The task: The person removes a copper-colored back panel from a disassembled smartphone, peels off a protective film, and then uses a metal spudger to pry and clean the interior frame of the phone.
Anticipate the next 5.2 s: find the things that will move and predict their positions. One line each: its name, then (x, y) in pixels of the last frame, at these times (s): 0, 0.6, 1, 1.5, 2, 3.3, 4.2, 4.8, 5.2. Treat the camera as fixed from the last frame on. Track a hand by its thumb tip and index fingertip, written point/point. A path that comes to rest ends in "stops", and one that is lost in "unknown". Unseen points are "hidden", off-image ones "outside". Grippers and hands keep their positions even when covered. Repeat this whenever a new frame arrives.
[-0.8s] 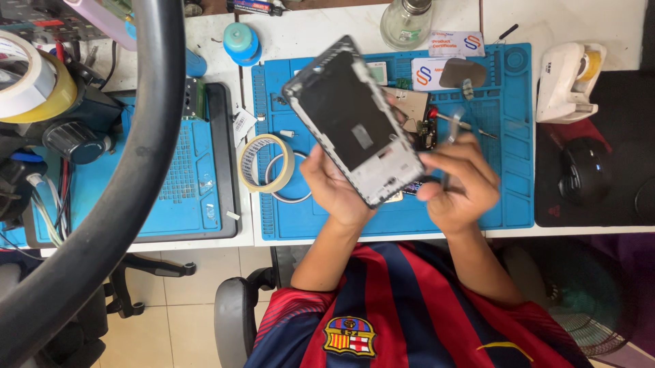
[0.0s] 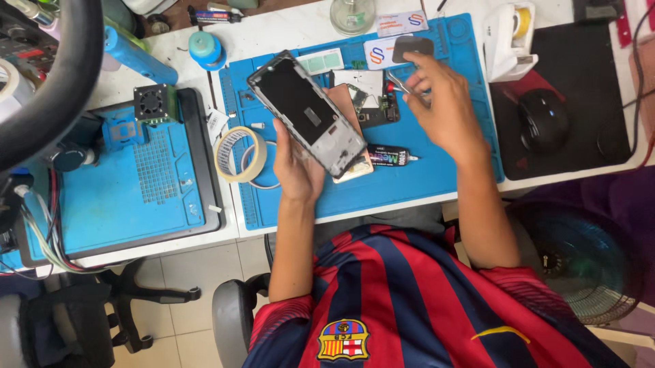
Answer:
black and silver smartphone frame: (307, 114) (294, 116) (205, 151) (94, 165) (155, 146) (352, 138) stops
small metal pry blade with white grip: (257, 126) (257, 126) (257, 126) (257, 126) hidden (419, 161) stops
metal tweezers: (401, 86) (405, 118) stops
left hand: (276, 123)/(304, 95) (297, 136)/(264, 80) (175, 166)/(193, 114) (84, 191)/(65, 158) (112, 179)/(122, 130) (324, 143)/(352, 120) stops
right hand: (408, 98)/(406, 56) (387, 169)/(388, 137) (394, 169)/(390, 141) (232, 217)/(209, 206) (252, 122)/(246, 112) (431, 156)/(429, 151) stops

